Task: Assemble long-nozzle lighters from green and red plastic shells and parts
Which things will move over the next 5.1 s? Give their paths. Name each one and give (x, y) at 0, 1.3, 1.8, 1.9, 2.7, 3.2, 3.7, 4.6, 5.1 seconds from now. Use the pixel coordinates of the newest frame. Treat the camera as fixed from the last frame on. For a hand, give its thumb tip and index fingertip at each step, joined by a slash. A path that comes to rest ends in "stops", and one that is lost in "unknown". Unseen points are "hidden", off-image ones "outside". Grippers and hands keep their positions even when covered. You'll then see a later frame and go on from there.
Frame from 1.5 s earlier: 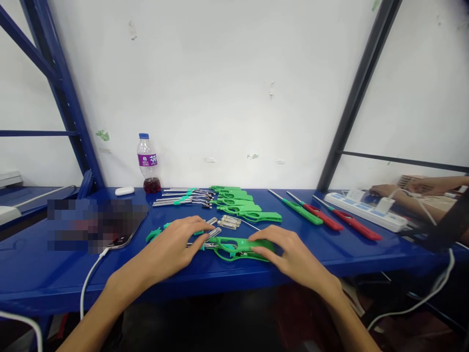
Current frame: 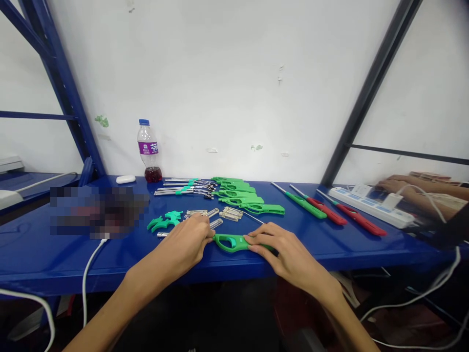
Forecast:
left hand: (211, 235)/(213, 245) (216, 229)/(223, 225) (221, 234)/(229, 238) (223, 235)/(229, 242) (228, 236)/(235, 230) (223, 235)/(229, 235) (232, 238)/(232, 237) (226, 252)/(223, 242) unknown
right hand: (250, 248)/(243, 245) (260, 244)/(245, 230) (259, 255)/(245, 235) (257, 258)/(244, 236) (253, 244)/(244, 233) (251, 245)/(241, 233) (248, 244)/(238, 235) unknown

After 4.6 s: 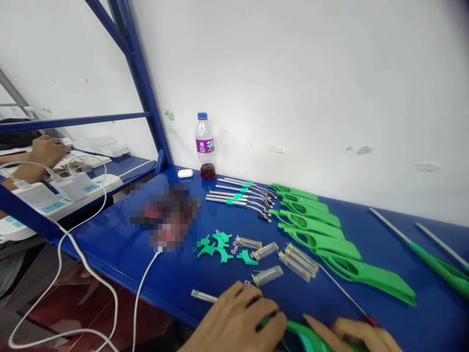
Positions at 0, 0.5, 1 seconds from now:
green long-nozzle lighter: (297, 335) (297, 328) (296, 322)

